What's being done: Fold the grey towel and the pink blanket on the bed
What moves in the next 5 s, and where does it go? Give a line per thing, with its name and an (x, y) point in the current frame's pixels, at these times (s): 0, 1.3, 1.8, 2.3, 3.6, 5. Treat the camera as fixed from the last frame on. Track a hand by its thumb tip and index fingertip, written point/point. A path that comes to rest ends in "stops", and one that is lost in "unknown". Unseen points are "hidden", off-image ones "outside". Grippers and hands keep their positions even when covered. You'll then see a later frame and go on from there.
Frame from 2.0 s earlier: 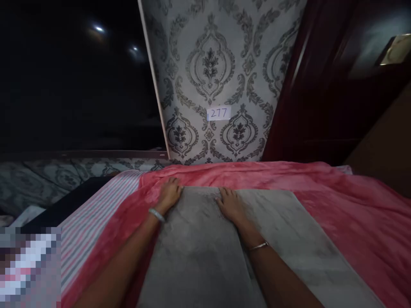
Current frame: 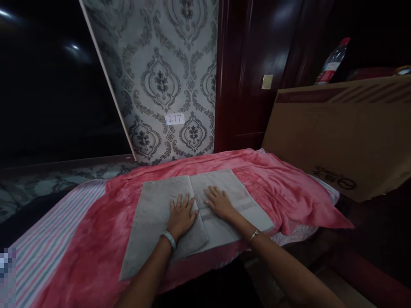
grey towel: (196, 214) (196, 214) (196, 211) (195, 210) (172, 218) (169, 221)
left hand: (195, 211)/(194, 199) (194, 212)/(193, 199) (195, 212)/(193, 199) (195, 214)/(195, 200) (157, 208)/(155, 203) (167, 227)/(165, 212)
right hand: (206, 202)/(204, 191) (232, 180)/(234, 175) (245, 191)/(241, 188) (233, 185)/(226, 181) (183, 214)/(178, 207) (175, 189)/(179, 178)

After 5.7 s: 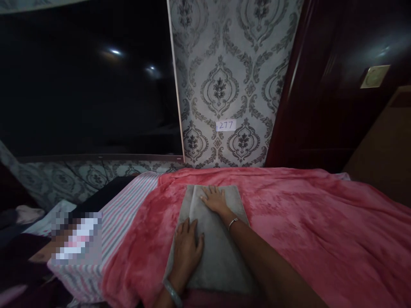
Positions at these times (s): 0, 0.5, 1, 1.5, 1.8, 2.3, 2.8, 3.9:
left hand: (198, 234)/(196, 221) (198, 256)/(203, 236) (200, 268)/(200, 240) (201, 267)/(200, 241) (200, 279)/(199, 250) (199, 280)/(196, 255) (189, 280)/(196, 252) (200, 256)/(202, 238)
right hand: (201, 197)/(203, 188) (196, 198)/(194, 189) (195, 191)/(196, 185) (187, 215)/(184, 205) (184, 204)/(184, 195) (184, 193)/(186, 186) (223, 244)/(217, 225) (248, 284)/(237, 257)

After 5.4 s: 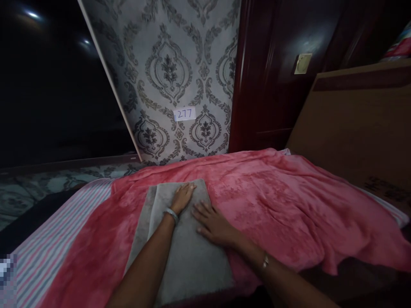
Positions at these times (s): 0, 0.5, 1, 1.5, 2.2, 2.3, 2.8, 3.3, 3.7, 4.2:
grey towel: (180, 235) (180, 235) (180, 235) (180, 240) (168, 225) (169, 228) (210, 212) (194, 247) (195, 231) (195, 232)
left hand: (191, 187)/(197, 187) (194, 205)/(194, 194) (141, 280)/(147, 251) (134, 294)/(140, 281) (151, 271)/(152, 248) (155, 259)/(153, 235) (127, 244)/(134, 226) (151, 224)/(151, 227) (154, 215)/(153, 218) (150, 247)/(143, 225)
right hand: (195, 231)/(190, 212) (217, 301)/(198, 268) (216, 294)/(199, 269) (183, 305)/(166, 267) (183, 257)/(158, 251) (184, 263)/(167, 269) (265, 198)/(250, 179) (231, 210)/(226, 218) (229, 200)/(224, 194) (234, 217)/(232, 200)

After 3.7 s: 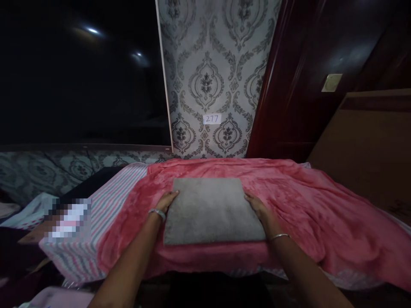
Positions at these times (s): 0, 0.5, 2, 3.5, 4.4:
left hand: (183, 189)/(180, 193) (179, 208)/(172, 196) (186, 210)/(186, 200) (190, 201)/(188, 189) (183, 248)/(188, 231)
right hand: (242, 191)/(237, 187) (244, 205)/(244, 193) (235, 213)/(236, 202) unknown

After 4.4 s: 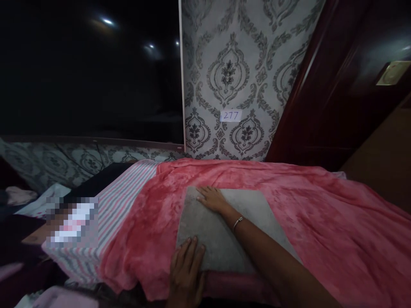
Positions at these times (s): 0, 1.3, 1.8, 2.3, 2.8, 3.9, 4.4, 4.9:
grey towel: (230, 226) (230, 226) (230, 226) (230, 226) (230, 226) (233, 226) (246, 234) (226, 226)
left hand: (197, 268)/(204, 248) (197, 268)/(204, 250) (199, 265)/(204, 247) (209, 246)/(211, 227) (205, 262)/(209, 235) (182, 217)/(189, 213) (190, 182)/(188, 186) (193, 188)/(190, 183)
right hand: (197, 198)/(197, 189) (188, 193)/(189, 185) (250, 206)/(250, 196) (226, 245)/(222, 223) (266, 269)/(261, 238) (291, 240)/(278, 229) (302, 192)/(290, 190) (259, 196)/(258, 188)

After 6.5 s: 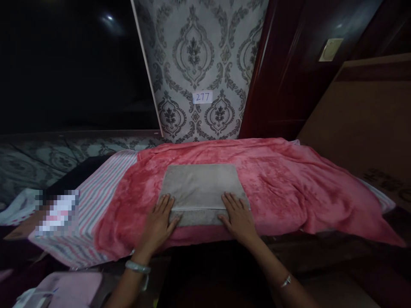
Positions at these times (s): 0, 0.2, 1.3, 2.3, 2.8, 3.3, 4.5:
left hand: (178, 217)/(174, 199) (173, 226)/(171, 203) (183, 184)/(183, 174) (170, 178)/(171, 170) (171, 180)/(174, 174) (168, 178)/(173, 175) (186, 207)/(183, 192)
right hand: (219, 214)/(221, 197) (229, 222)/(230, 199) (200, 175)/(203, 167) (177, 180)/(175, 171) (192, 173)/(196, 167) (173, 197)/(173, 185) (220, 213)/(216, 200)

